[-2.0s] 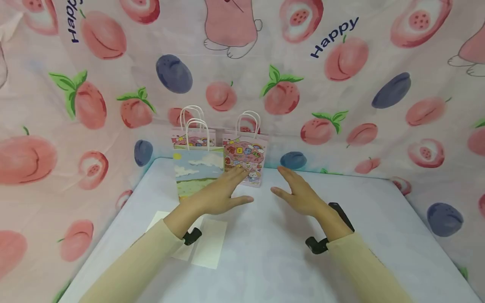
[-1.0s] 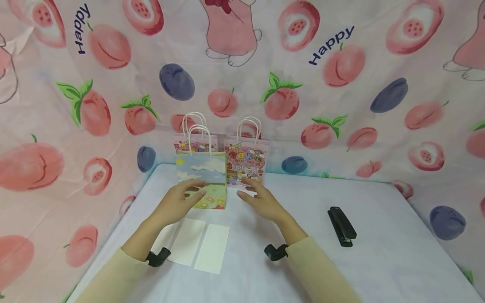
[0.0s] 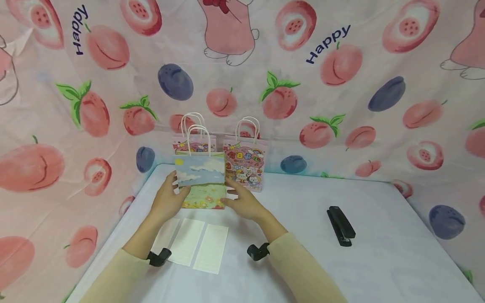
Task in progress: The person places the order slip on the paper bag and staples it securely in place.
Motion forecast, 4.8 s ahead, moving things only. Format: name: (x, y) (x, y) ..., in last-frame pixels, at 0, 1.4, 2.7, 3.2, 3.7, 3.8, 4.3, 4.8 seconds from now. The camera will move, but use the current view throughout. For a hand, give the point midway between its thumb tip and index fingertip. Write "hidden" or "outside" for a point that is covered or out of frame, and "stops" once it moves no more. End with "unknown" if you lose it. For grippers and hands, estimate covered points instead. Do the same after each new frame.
landscape-print paper bag: (201, 181) (246, 179) (266, 197) (263, 197) (269, 195) (269, 196) stops
left hand: (184, 177) (226, 173) (246, 190) (243, 191) (224, 206) (224, 214) (217, 224) (215, 225)
right hand: (223, 186) (268, 187) (292, 189) (285, 189) (289, 188) (290, 189) stops

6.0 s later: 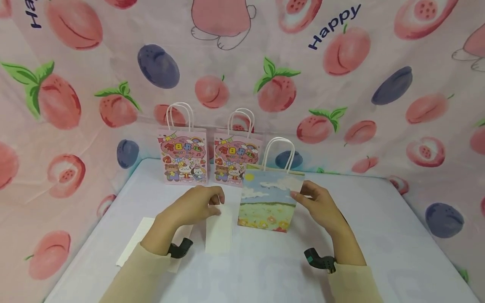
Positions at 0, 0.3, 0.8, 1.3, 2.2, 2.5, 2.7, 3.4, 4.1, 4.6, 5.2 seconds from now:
landscape-print paper bag: (271, 200) (270, 200) (269, 199) (266, 200) (262, 203) (258, 203) (258, 202) (264, 208) (267, 207) (269, 206) (264, 207)
white order slip: (222, 219) (230, 208) (235, 202) (232, 208) (254, 193) (257, 192) (257, 193) (268, 198) (272, 197) (273, 195) (268, 196)
left hand: (223, 209) (227, 204) (232, 197) (234, 187) (249, 170) (254, 169) (256, 174) (261, 191) stops
right hand: (291, 189) (291, 189) (290, 189) (287, 190) (283, 194) (281, 193) (279, 193) (280, 187) (282, 187) (285, 188) (298, 186)

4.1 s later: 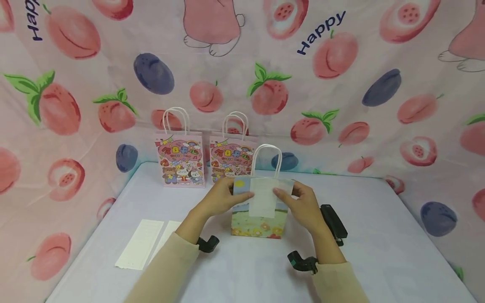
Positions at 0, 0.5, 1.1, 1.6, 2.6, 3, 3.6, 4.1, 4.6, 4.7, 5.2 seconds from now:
black stapler: (333, 224) (333, 224) (333, 224) (333, 224) (330, 223) (328, 223) (325, 211) (325, 191) (322, 186) (320, 186) (298, 192)
right hand: (275, 188) (278, 188) (291, 187) (319, 189) (331, 210) (325, 212) (323, 201) (326, 185) (327, 182) (326, 183) (303, 192)

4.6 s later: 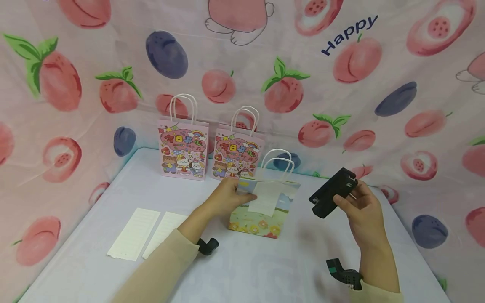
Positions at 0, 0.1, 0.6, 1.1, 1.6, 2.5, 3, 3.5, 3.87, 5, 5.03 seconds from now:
black stapler: (333, 193) (333, 193) (314, 198) (300, 189) (290, 188) (288, 178) (288, 177) (290, 174) (290, 175) (286, 175) (285, 174)
left hand: (258, 194) (258, 194) (259, 193) (259, 194) (260, 194) (262, 197) (263, 199) (263, 198) (263, 198) (270, 188) (270, 188)
right hand: (337, 188) (337, 190) (317, 198) (301, 191) (290, 190) (290, 176) (291, 172) (290, 170) (290, 170) (287, 171) (286, 173)

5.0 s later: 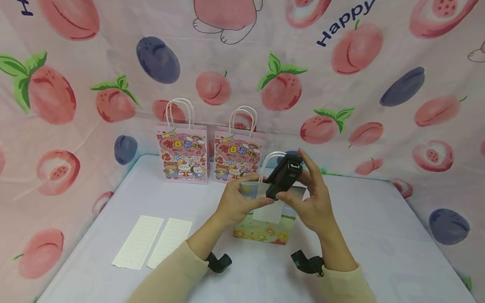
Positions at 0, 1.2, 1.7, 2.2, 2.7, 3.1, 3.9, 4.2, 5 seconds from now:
black stapler: (284, 177) (283, 170) (282, 170) (285, 174) (292, 172) (304, 170) (331, 159) (339, 163) (334, 174)
right hand: (286, 174) (272, 185) (272, 184) (278, 182) (289, 175) (300, 172) (336, 156) (345, 157) (336, 168)

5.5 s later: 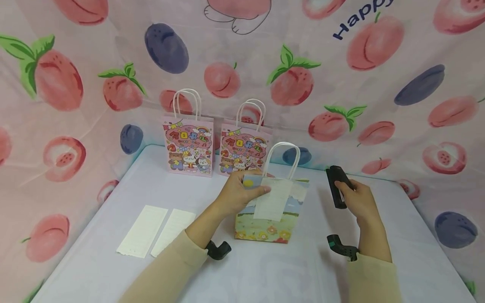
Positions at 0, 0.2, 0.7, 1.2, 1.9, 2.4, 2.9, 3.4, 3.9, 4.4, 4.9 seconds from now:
landscape-print paper bag: (270, 210) (269, 209) (269, 210) (269, 209) (269, 210) (270, 212) (270, 212) (271, 214) (270, 214) (274, 209) (285, 190)
white order slip: (273, 199) (272, 199) (272, 200) (272, 199) (272, 200) (274, 204) (274, 204) (274, 205) (273, 205) (277, 198) (290, 179)
black stapler: (339, 185) (338, 192) (337, 202) (336, 206) (343, 211) stops
left hand: (271, 185) (271, 185) (271, 185) (271, 185) (269, 185) (262, 184) (258, 191) (247, 198) (246, 209) (249, 202) (261, 177)
right hand: (338, 179) (339, 185) (342, 194) (342, 199) (340, 193) (324, 183) (316, 187) (301, 205) (292, 211) (295, 207) (306, 185)

